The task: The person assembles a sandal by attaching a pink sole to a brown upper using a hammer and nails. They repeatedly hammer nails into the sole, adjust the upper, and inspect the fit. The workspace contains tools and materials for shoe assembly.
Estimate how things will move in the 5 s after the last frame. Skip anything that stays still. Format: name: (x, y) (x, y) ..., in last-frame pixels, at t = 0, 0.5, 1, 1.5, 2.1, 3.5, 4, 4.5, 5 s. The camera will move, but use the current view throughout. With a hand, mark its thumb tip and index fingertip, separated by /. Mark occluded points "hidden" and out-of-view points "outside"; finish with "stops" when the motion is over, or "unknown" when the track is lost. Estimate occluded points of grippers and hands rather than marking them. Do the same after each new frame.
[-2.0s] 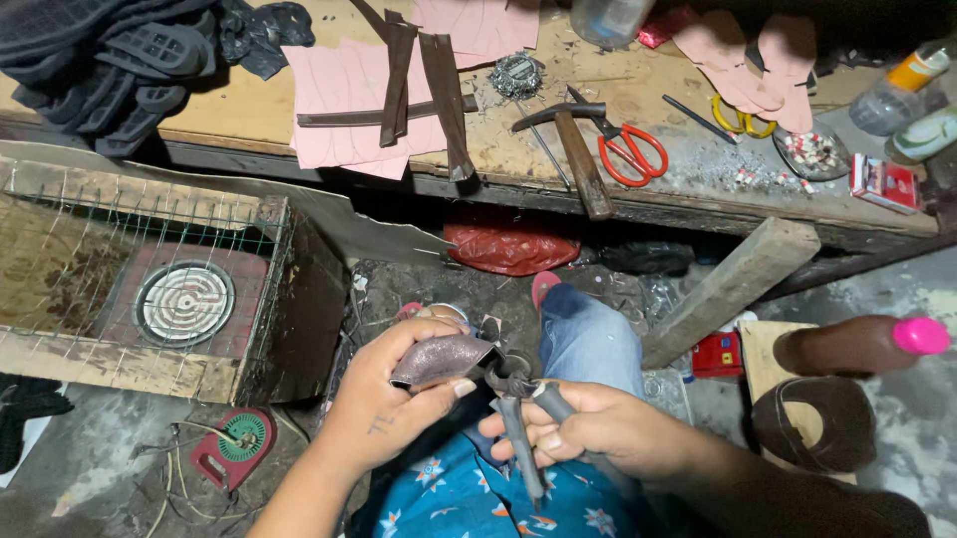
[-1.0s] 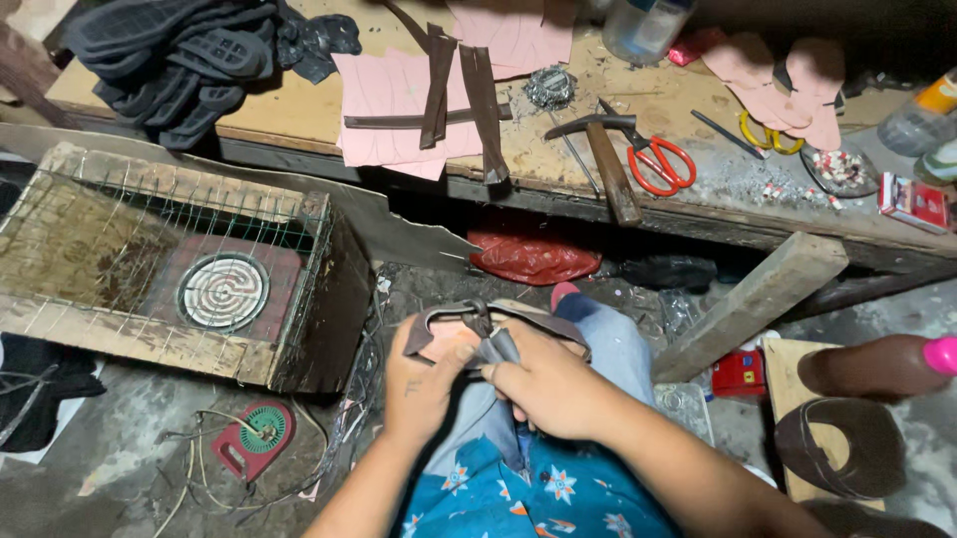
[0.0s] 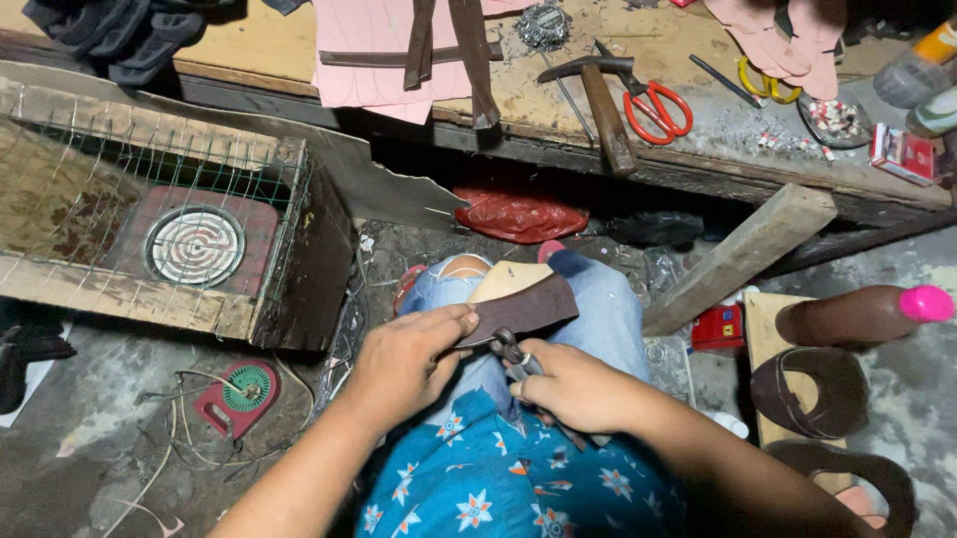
brown shoe upper with pink insole on a last: (505, 309) (516, 297) (522, 297) (519, 297) (520, 290) (566, 302) (573, 314) (574, 343) (580, 284)
metal pincers with grey handles: (526, 371) (496, 339) (508, 346) (498, 338) (495, 339) (625, 302) (645, 356) (643, 384) (603, 290)
left hand: (459, 354)/(468, 320) (455, 327)/(470, 292) (460, 340)/(483, 302) (464, 336)/(474, 298) (476, 316)/(470, 284) (584, 290)/(581, 232) (623, 344)/(636, 277) (613, 373)/(639, 311) (589, 283)/(588, 246)
right hand: (514, 383)/(517, 373) (493, 350)/(505, 334) (516, 362)/(520, 341) (509, 367)/(517, 350) (512, 365)/(511, 346) (591, 294)/(609, 274) (640, 383)/(645, 353) (640, 401)/(650, 377) (594, 300)/(616, 286)

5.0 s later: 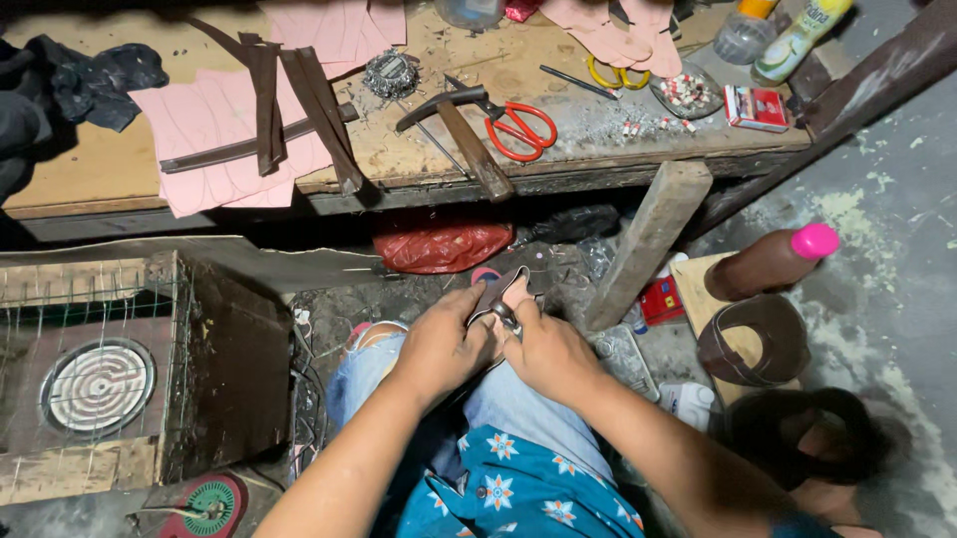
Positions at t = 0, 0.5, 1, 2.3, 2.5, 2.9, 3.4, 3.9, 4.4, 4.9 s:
brown shoe upper with pink insole on a last: (478, 326) (499, 329) (490, 345) (463, 362) (470, 341) (464, 356) (455, 369) (465, 345) (460, 360) (456, 369)
metal pincers with grey handles: (510, 320) (525, 337) (520, 347) (563, 359) (550, 332) (559, 344) (551, 356) (543, 343) (550, 347) (542, 355)
left hand: (486, 323)/(479, 285) (487, 343)/(492, 295) (492, 332)/(497, 294) (507, 361)/(506, 309) (502, 337)/(509, 289) (507, 352)/(514, 301) (511, 367)/(519, 313) (511, 350)/(518, 297) (501, 350)/(519, 309) (507, 364)/(519, 319)
right hand: (503, 334)/(522, 312) (545, 364)/(550, 343) (534, 377)/(543, 359) (547, 364)/(561, 340) (533, 334)/(549, 317) (547, 363)/(545, 357) (553, 379)/(556, 344) (527, 348)/(546, 328) (555, 371)/(556, 337) (569, 378)/(562, 345)

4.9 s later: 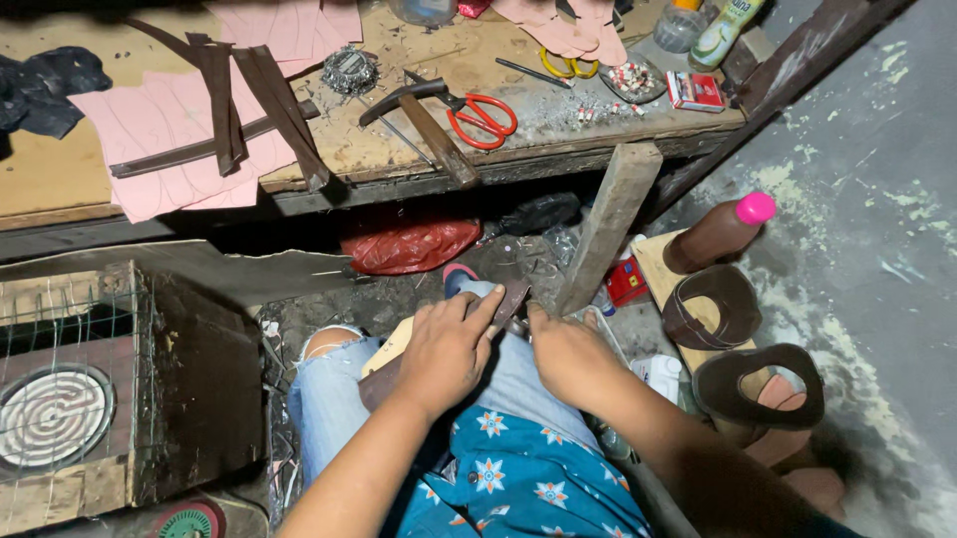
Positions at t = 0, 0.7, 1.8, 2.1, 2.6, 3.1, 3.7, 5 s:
metal pincers with grey handles: (522, 327) (511, 339) (517, 329) (532, 324) (531, 332) (517, 323) (522, 322) (535, 350)
left hand: (490, 334)/(499, 289) (491, 316)/(489, 284) (499, 316)/(498, 285) (497, 316)/(492, 276) (506, 334)/(505, 285) (496, 316)/(495, 278) (499, 324)/(496, 283) (484, 306)/(499, 284)
right hand: (550, 346)/(540, 316) (514, 373)/(529, 345) (530, 359)/(538, 335) (540, 350)/(528, 318) (538, 350)/(541, 330) (530, 342)/(529, 321) (535, 343)/(539, 325) (522, 352)/(503, 344)

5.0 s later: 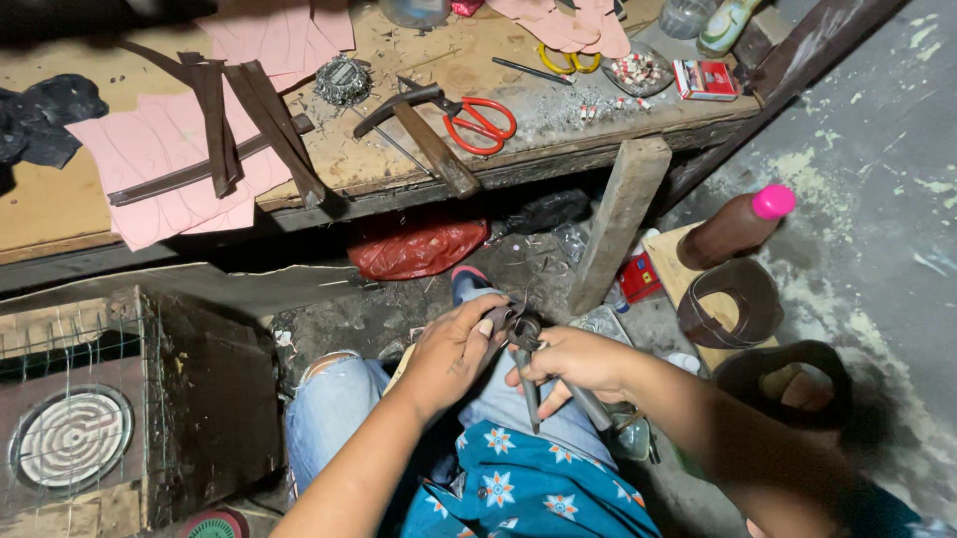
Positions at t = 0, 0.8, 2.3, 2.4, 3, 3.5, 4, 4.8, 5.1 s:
brown shoe upper with pink insole on a last: (453, 351) (445, 362) (447, 369) (445, 366) (447, 370) (453, 376) stops
metal pincers with grey handles: (541, 366) (520, 333) (522, 347) (519, 341) (523, 348) (537, 359) (532, 351) (537, 349) (527, 358)
left hand: (485, 325)/(500, 300) (494, 339)/(510, 310) (508, 341)/(510, 306) (506, 330)/(507, 306) (509, 343)/(512, 313) (518, 357)/(513, 319) (512, 351)/(508, 316) stops
right hand: (527, 369)/(508, 360) (539, 359)/(542, 343) (539, 363)/(541, 348) (531, 360)/(534, 343) (535, 360)/(540, 347) (554, 374)/(552, 356) (537, 372)/(540, 350) (547, 378)/(542, 355) (550, 375)/(550, 363)

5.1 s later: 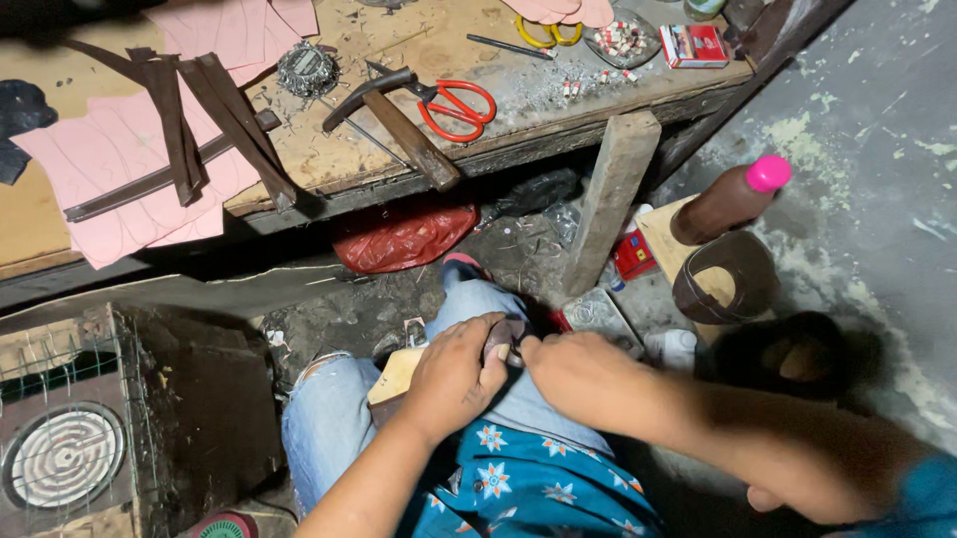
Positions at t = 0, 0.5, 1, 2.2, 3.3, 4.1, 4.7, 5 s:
brown shoe upper with pink insole on a last: (443, 374) (442, 371) (443, 365) (441, 360) (451, 353) (437, 366) (435, 356) (432, 349)
metal pincers with grey handles: (517, 354) (519, 349) (521, 344) (509, 345) (498, 323) (468, 291) (488, 266) (504, 268)
left hand: (499, 351)/(500, 316) (491, 344)/(492, 315) (489, 344)/(496, 318) (485, 337)/(494, 312) (461, 311)/(465, 290) (442, 300)/(442, 283) (442, 280)/(438, 272) (446, 284)/(446, 262)
right hand: (542, 371)/(541, 359) (528, 386)/(517, 364) (534, 368)/(544, 349) (528, 356)/(535, 343) (502, 355)/(510, 333) (458, 299)/(466, 278) (475, 281)/(467, 265) (485, 292)/(489, 264)

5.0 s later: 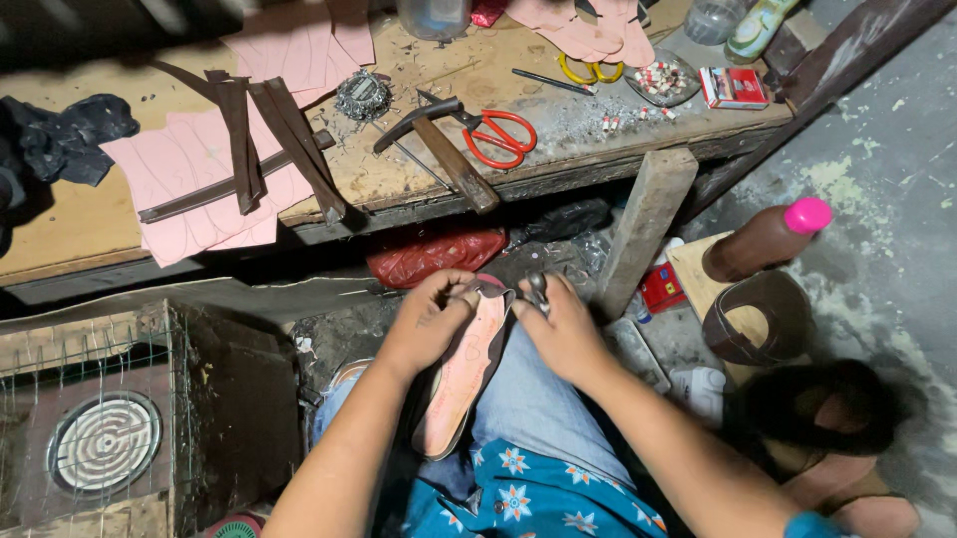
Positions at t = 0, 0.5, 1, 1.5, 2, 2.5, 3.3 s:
brown shoe upper with pink insole on a last: (462, 369) (366, 332) (320, 355) (302, 365) (300, 380) (301, 393) (325, 388)
metal pincers with grey handles: (537, 294) (516, 426) (534, 414) (534, 414) hidden hidden hidden
thin metal rod tool: (423, 164) (423, 164) (423, 164) (426, 212) (332, 350) (307, 357) (339, 355)
left hand: (480, 306)/(480, 284) (361, 287)/(324, 234) (266, 314)/(244, 274) (242, 328)/(234, 285) (265, 367)/(222, 307) (283, 394)/(239, 333) (262, 336)/(314, 314)
right hand: (517, 317)/(523, 289) (512, 418)/(503, 384) (432, 184)/(432, 174) (434, 261)/(430, 262) (370, 372)/(333, 337) (337, 374)/(305, 351) (343, 372)/(346, 386)

